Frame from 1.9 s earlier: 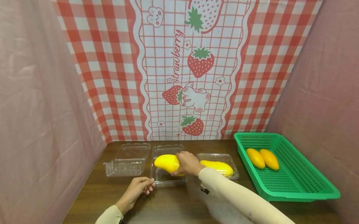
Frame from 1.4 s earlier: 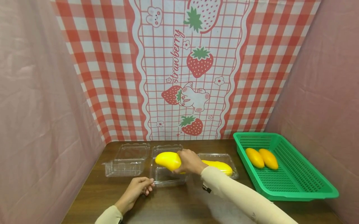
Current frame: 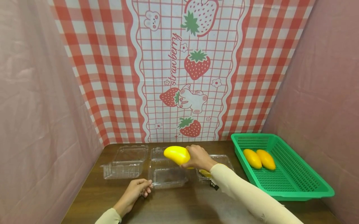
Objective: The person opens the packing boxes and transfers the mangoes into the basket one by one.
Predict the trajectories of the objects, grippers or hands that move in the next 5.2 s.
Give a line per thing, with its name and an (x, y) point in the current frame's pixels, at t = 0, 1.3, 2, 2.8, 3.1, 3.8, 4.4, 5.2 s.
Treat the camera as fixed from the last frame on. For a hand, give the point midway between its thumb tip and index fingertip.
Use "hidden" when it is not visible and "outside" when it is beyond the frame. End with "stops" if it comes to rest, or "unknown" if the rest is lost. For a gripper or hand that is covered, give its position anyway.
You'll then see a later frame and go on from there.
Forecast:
large plump yellow mango: (178, 156) (192, 150) (199, 148) (212, 145) (217, 145) (225, 144) (234, 145) (248, 148)
right hand: (187, 159) (199, 156) (206, 154) (218, 151) (223, 150) (230, 150) (238, 150) (251, 153)

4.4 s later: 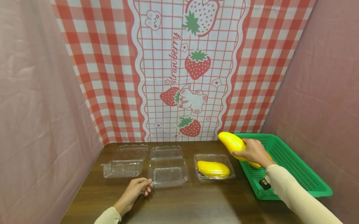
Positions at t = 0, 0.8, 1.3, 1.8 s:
large plump yellow mango: (233, 144) (247, 147) (258, 149) (266, 150)
right hand: (238, 149) (251, 152) (262, 155) (270, 157)

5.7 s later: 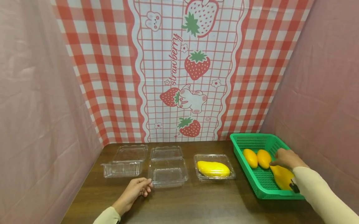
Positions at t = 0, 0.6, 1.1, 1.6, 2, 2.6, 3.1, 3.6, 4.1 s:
left hand: (156, 182) (154, 180) (154, 179) (153, 177) (155, 178) (163, 181) (176, 183) (187, 181) (197, 182)
right hand: (274, 162) (255, 155) (241, 157) (227, 162) (222, 167) (218, 170) (213, 172) (207, 174) (203, 176)

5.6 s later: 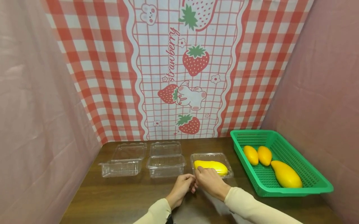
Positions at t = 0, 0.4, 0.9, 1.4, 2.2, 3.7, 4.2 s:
right hand: (201, 177) (200, 177) (202, 174) (202, 175) (215, 174) (225, 156) (224, 145)

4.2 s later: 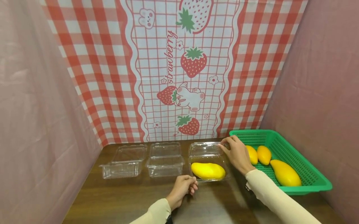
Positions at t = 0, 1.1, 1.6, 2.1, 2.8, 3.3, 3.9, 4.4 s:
right hand: (223, 145) (223, 135) (221, 148) (222, 152) (222, 153) (217, 152) (211, 164) (212, 169)

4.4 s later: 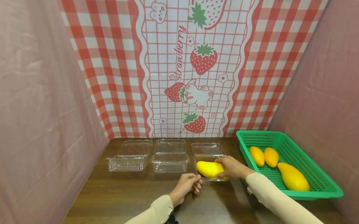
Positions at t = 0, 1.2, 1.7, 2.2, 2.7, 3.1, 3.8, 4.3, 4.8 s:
long yellow mango: (213, 170) (212, 169) (212, 165) (214, 160) (215, 158) (216, 156) (220, 154) (225, 153) (230, 152)
right hand: (218, 169) (217, 170) (218, 167) (221, 162) (221, 160) (222, 159) (226, 158) (230, 156) (235, 156)

